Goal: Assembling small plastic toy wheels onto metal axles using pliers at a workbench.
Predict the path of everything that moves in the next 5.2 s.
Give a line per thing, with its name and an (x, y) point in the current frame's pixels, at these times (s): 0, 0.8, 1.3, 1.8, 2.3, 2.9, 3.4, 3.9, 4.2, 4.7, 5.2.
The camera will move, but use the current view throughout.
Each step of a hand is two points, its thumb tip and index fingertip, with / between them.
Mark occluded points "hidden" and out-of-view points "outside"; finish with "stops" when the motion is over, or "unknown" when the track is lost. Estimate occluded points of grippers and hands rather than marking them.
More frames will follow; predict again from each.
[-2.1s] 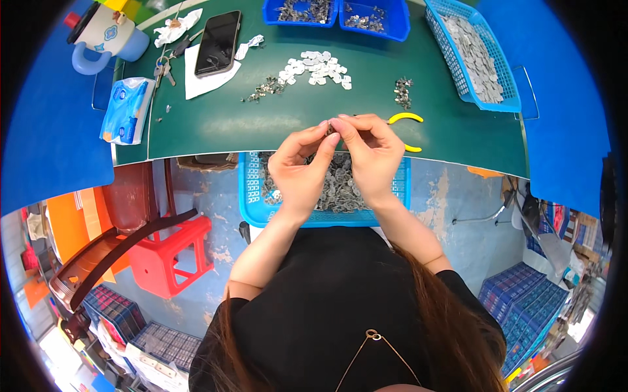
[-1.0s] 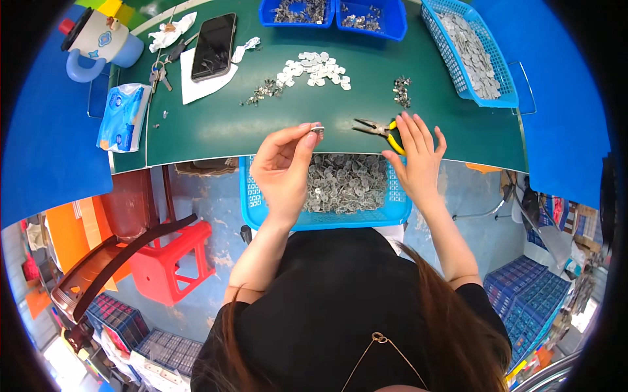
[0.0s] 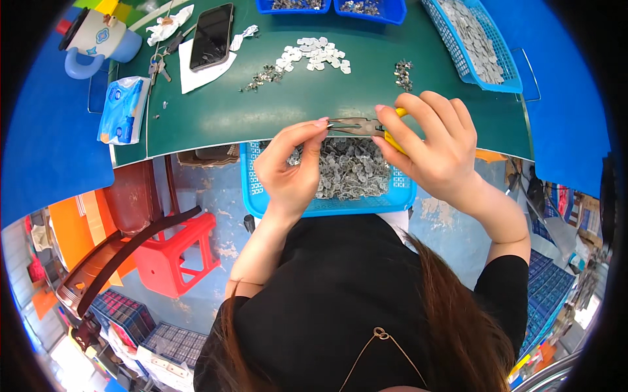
yellow-handled pliers: (381, 128) (404, 121) (380, 120) (376, 121) (369, 124) (356, 127) (392, 113) (387, 107) stops
small white plate with metal clip: (329, 125) (325, 121) (320, 122) (319, 121) (319, 121) (321, 121) (333, 147) hidden hidden hidden hidden
small white plate: hidden hidden hidden hidden hidden hidden hidden hidden (335, 65) (294, 93) (253, 127)
left hand: (320, 133)/(318, 124) (322, 130)/(313, 115) (318, 133)/(309, 115) (318, 135)/(308, 117) (318, 135)/(310, 121) (314, 132)/(312, 118) (326, 154)/(324, 143) (367, 160)/(363, 143) (354, 98)/(345, 72) (303, 149)/(303, 141) (251, 134)/(247, 128)
right hand: (392, 137)/(387, 112) (411, 131)/(404, 98) (396, 127)/(381, 101) (392, 129)/(378, 101) (389, 129)/(376, 103) (381, 124)/(374, 111) (396, 126)/(392, 102) (387, 114)/(388, 95) (390, 111)/(388, 92) (252, 95)/(240, 79) (319, 100)/(306, 78)

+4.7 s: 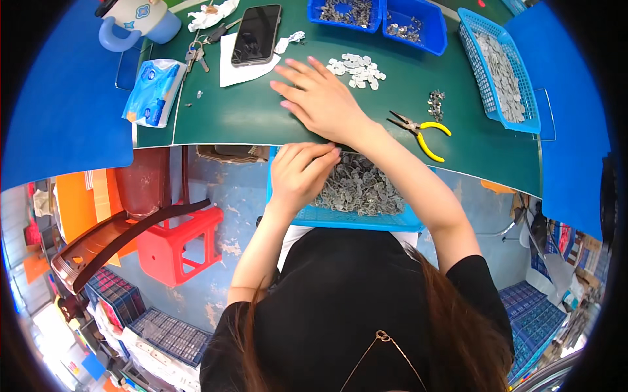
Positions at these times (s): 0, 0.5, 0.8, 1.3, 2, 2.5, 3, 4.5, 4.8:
small white plate: (333, 107) (289, 133) (301, 133) (306, 144) (341, 168) (369, 179) (369, 184) (372, 191) (372, 190)
small metal clip: hidden hidden hidden (333, 108) (373, 178) (376, 183) (374, 185) hidden hidden
left hand: (333, 162)/(336, 154) (286, 140)/(282, 133) (293, 138)/(291, 131) (301, 147)/(300, 138) (341, 174)/(342, 156) (366, 180)/(371, 172) (362, 186)/(366, 175) (369, 199)/(369, 180) (369, 198)/(370, 180)
right hand: (291, 102)/(282, 83) (356, 118)/(348, 94) (336, 119)/(335, 110) (338, 113)/(338, 105) (373, 183)/(374, 176) (376, 188)/(380, 181) (381, 193)/(382, 184) (379, 199)/(376, 191) (376, 201)/(374, 192)

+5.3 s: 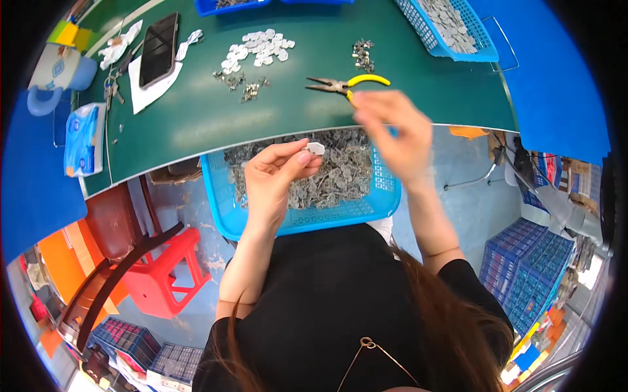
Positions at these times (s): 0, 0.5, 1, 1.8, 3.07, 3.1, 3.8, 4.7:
yellow-handled pliers: (347, 88) (347, 88) (347, 88) (347, 88) (349, 92) (349, 91) (356, 117) (364, 115)
small white plate: (315, 149) (315, 123) (322, 112) (333, 97) (316, 105) (315, 105) (300, 121) (295, 127)
tiny metal spring piece: hidden (371, 68) (392, 60) (341, 90) hidden hidden hidden hidden
left hand: (304, 154)/(305, 140) (304, 129)/(304, 115) (312, 119)/(312, 104) (332, 109)/(324, 94) (308, 116)/(304, 103) (307, 116)/(303, 103) (296, 132)/(291, 124) (293, 139)/(284, 127)
right hand: (359, 118)/(354, 104) (379, 71)/(378, 66) (396, 66)/(394, 61) (353, 99)/(351, 84) (353, 107)/(352, 76) (351, 110)/(352, 78) (374, 122)/(359, 94) (380, 127)/(364, 94)

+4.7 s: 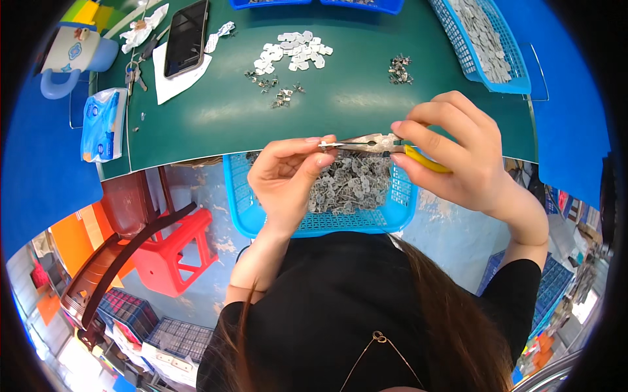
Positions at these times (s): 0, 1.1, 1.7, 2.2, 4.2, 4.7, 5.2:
yellow-handled pliers: (396, 144) (388, 145) (380, 149) (375, 152) (400, 117) stops
left hand: (323, 156)/(316, 144) (321, 154)/(318, 143) (319, 154)/(316, 143) (320, 155)/(320, 144) (336, 229)/(333, 225) (329, 229)/(327, 225) (331, 231)/(330, 226)
right hand: (410, 158)/(401, 129) (402, 153)/(399, 122) (392, 154)/(391, 125) (390, 156)/(387, 128) unknown

